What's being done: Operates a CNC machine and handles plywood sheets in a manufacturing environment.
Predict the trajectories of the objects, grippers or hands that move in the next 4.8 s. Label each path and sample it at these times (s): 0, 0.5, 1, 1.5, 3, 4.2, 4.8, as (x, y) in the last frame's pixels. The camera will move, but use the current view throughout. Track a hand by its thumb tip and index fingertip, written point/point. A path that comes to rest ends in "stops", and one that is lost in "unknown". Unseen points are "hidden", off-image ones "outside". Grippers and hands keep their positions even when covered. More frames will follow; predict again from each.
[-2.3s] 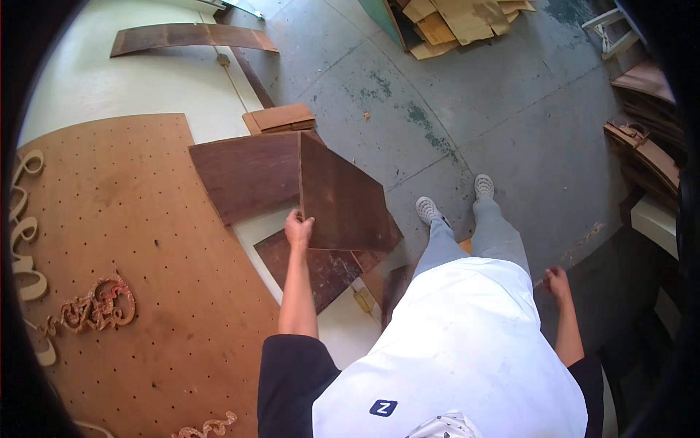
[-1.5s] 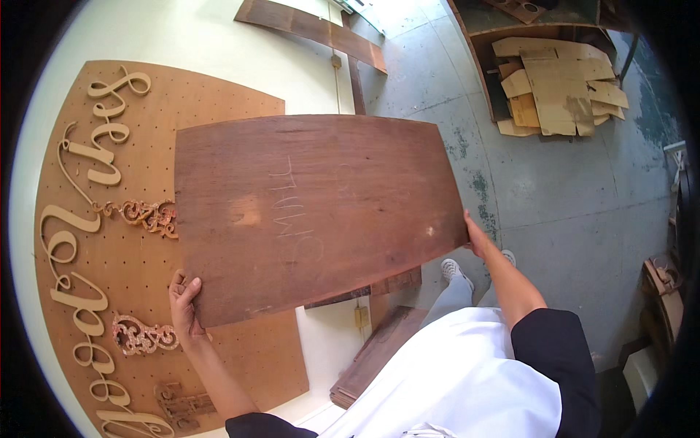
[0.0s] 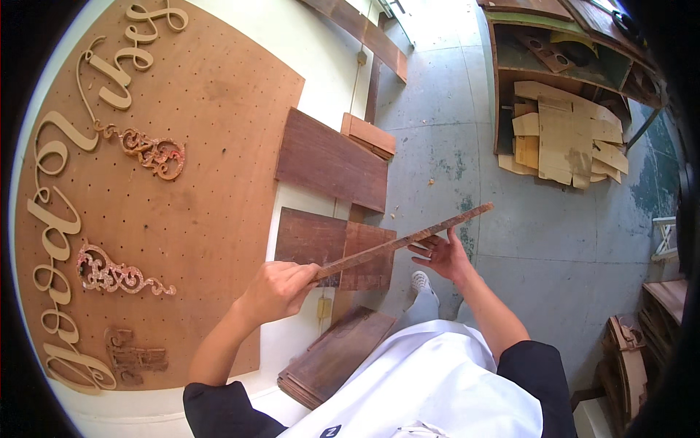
dark brown plywood sheet: (396, 244) (380, 246) (427, 257) (445, 257) (591, 243) (568, 201) (554, 187)
left hand: (311, 284)/(313, 275) (283, 268)/(283, 260) (303, 257)/(306, 250) (317, 263)/(316, 250) (446, 178)/(441, 148) (460, 193)/(466, 182) (448, 188)/(454, 177)
right hand: (456, 223)/(424, 231) (449, 245)/(457, 236) (458, 264)/(478, 260) (452, 268)/(473, 264) (624, 363)/(625, 367) (620, 353)/(635, 334) (618, 335)/(630, 316)

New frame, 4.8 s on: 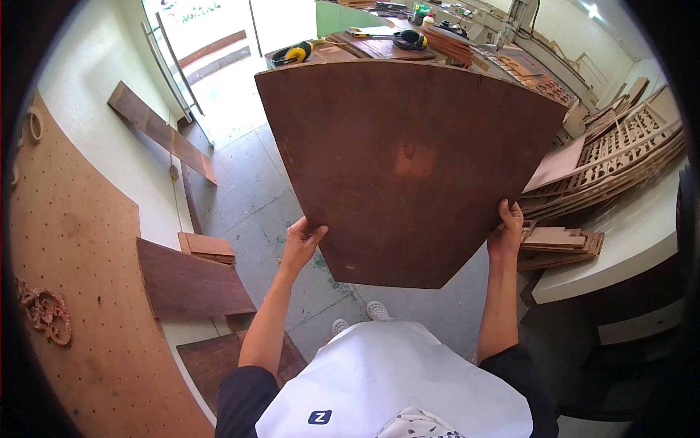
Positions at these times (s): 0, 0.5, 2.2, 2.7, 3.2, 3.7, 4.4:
dark brown plywood sheet: (402, 172) (400, 174) (448, 206) (461, 185) (432, 164) (375, 158) (345, 162)
left hand: (325, 227)/(324, 218) (322, 228)/(320, 219) (331, 234)/(322, 225) (408, 177)/(400, 155) (412, 146)/(403, 141) (380, 162)/(375, 162) (343, 161)/(337, 163)
right hand: (504, 200)/(501, 190) (502, 204)/(498, 192) (470, 211)/(486, 214) (486, 199)/(500, 202) (467, 179)/(475, 181) (454, 197)/(457, 195) (453, 211)/(457, 212)

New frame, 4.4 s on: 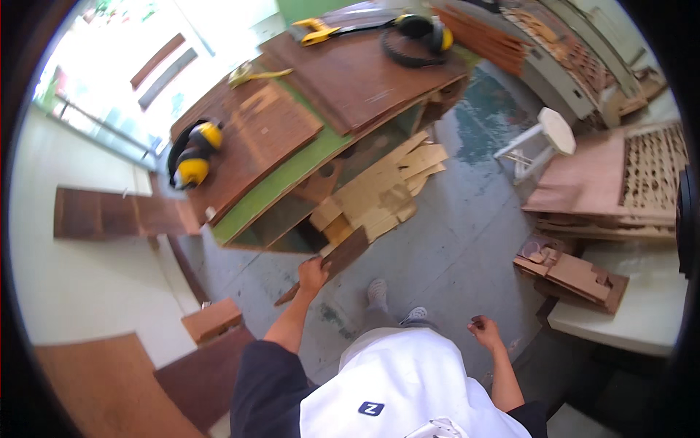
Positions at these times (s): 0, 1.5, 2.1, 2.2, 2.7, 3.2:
dark brown plywood sheet: (331, 263) (573, 126) (563, 125) (560, 125) (557, 126) (543, 126)
left hand: (329, 263)/(321, 266) (584, 101)/(580, 100) (533, 72)/(528, 75) (532, 74)/(525, 76) (541, 82)/(531, 79) (541, 94)/(536, 93)
right hand: (470, 325)/(474, 319) (565, 198)/(548, 187) (574, 170)/(571, 167) (570, 167)/(569, 166) (556, 154)/(555, 155) (523, 135)/(520, 138)

